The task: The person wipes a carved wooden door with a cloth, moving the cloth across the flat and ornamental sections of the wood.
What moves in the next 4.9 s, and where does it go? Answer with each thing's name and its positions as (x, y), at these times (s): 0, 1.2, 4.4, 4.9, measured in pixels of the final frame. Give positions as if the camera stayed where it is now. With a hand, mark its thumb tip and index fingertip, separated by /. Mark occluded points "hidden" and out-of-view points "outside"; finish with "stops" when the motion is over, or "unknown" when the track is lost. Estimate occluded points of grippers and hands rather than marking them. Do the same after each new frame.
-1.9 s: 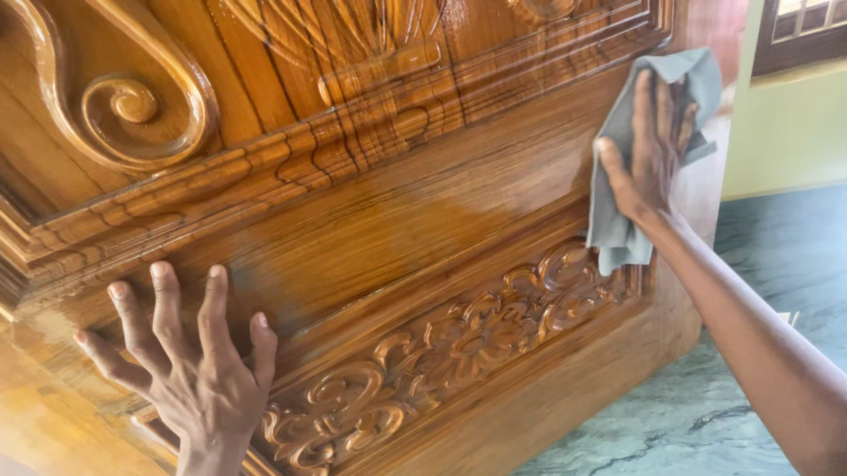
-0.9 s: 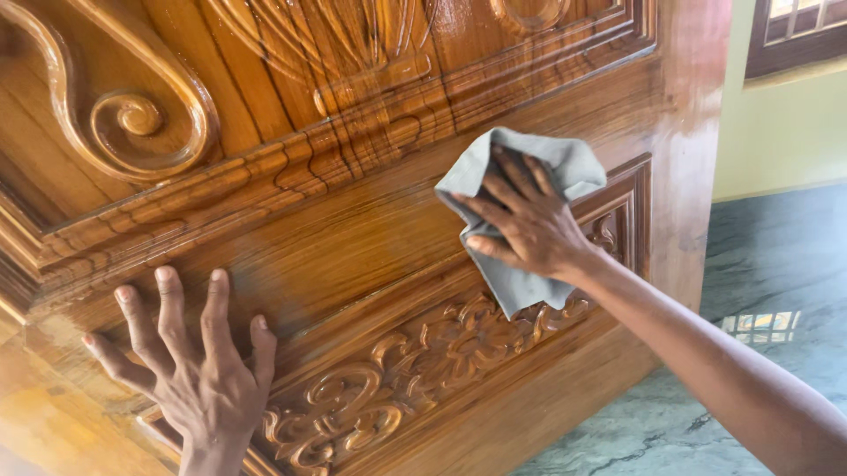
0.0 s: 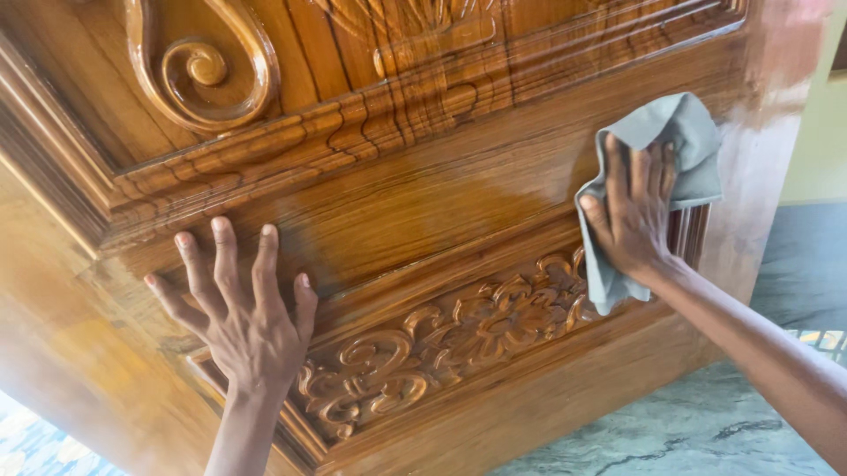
grey-blue cloth: (643, 192) (415, 325) (214, 348) (172, 345)
left hand: (300, 274)/(266, 233) (410, 305)/(386, 270) (290, 331)/(265, 305) (226, 306)/(182, 272)
right hand: (584, 198)/(613, 138) (578, 175)/(567, 163) unknown

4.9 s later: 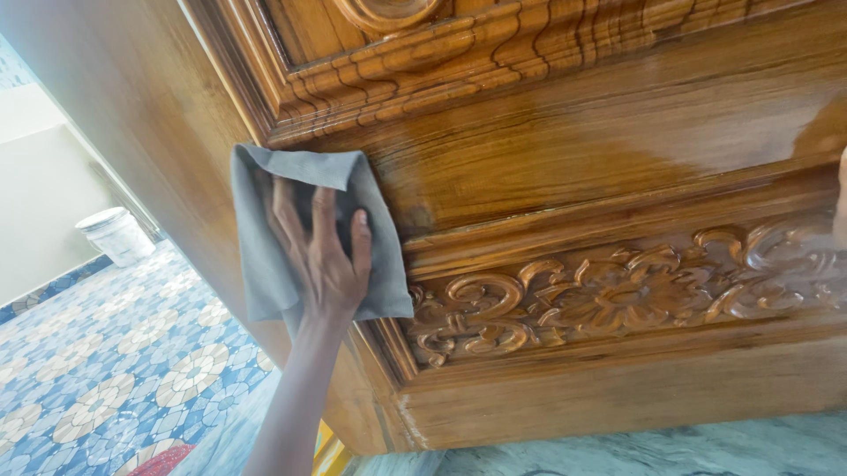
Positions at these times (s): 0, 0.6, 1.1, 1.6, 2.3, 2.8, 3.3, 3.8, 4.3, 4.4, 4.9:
grey-blue cloth: (318, 238) (296, 214) (381, 205) (459, 180) (602, 155) outside (813, 121) outside outside outside outside
left hand: (364, 215)/(335, 174) (347, 163)/(282, 130) (433, 160)/(412, 110) (511, 161)/(481, 102) (470, 171)/(440, 109) (412, 162)/(377, 105) stops

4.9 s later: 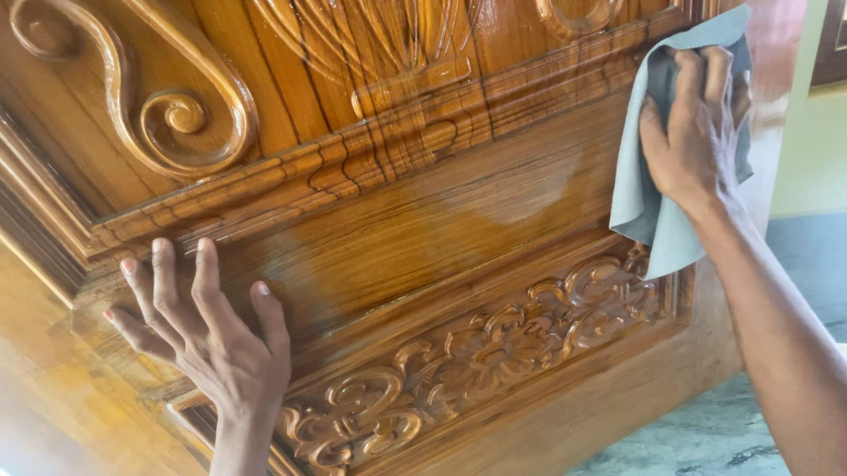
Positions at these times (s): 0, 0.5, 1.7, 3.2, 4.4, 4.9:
grey-blue cloth: (679, 145) (653, 158) (698, 174) (687, 146) (662, 157) (640, 155)
right hand: (642, 111)/(676, 62) (619, 134)/(648, 77) (678, 126)/(695, 87) (617, 128)/(661, 75) (624, 108)/(649, 63) (575, 150)/(606, 92)

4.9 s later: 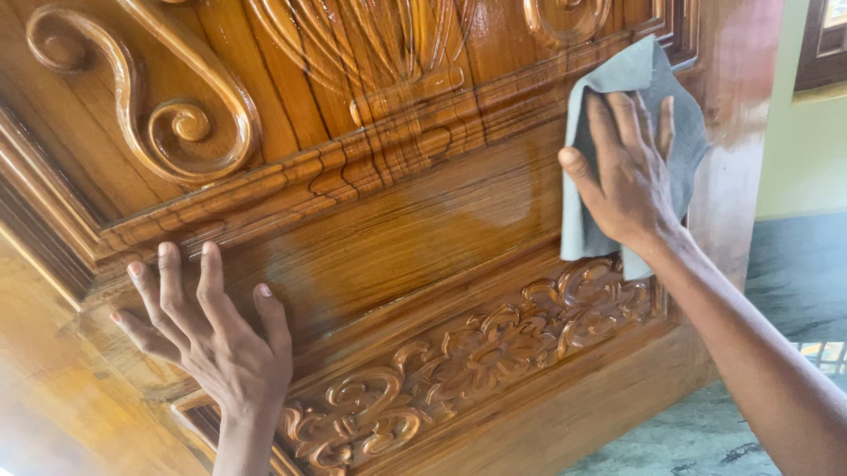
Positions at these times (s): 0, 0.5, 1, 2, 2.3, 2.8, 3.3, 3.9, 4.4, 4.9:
grey-blue cloth: (631, 156) (573, 188) (526, 231) (699, 202) (631, 217) (590, 218) (707, 219) (646, 211) (618, 214) (708, 233)
right hand: (569, 151)/(598, 95) (497, 216)/(512, 148) (506, 234)/(490, 177) (680, 154)/(727, 118) (565, 214)/(599, 145) (534, 219)/(537, 168) (702, 169)/(746, 136) (575, 207)/(598, 153) (576, 210)/(575, 162) (676, 194)/(739, 161)

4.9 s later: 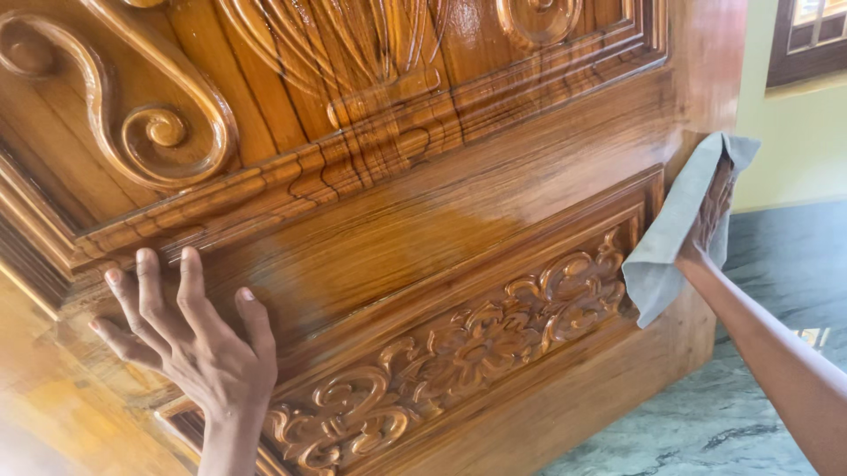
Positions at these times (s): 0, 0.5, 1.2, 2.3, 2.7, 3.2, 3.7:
grey-blue cloth: (688, 222) (576, 232) (663, 194) (503, 272) (413, 298) (370, 324) (269, 348)
left hand: (238, 290)/(187, 255) (237, 289)/(185, 254) (238, 290)/(185, 254) (263, 284)/(202, 247) (490, 346)/(464, 277) (411, 308)/(361, 249) (321, 306)/(275, 263)
right hand: (656, 185)/(716, 151) (512, 252)/(505, 217) (650, 164)/(670, 123) (449, 298)/(431, 260) (428, 301)/(410, 252) (505, 207)/(504, 173) (525, 199)/(523, 161)

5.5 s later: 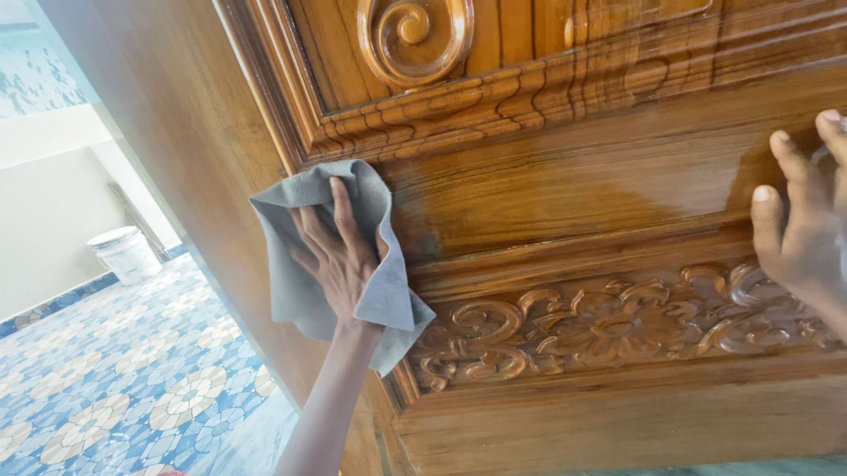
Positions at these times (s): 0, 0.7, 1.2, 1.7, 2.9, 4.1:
grey-blue cloth: (340, 262) (324, 266) (265, 275) (275, 295) (413, 291) (340, 296)
left hand: (383, 226)/(331, 185) (361, 255)/(365, 207) (297, 247)/(266, 205) (323, 261)/(275, 234) (453, 298)/(482, 247) (371, 269)/(342, 230)

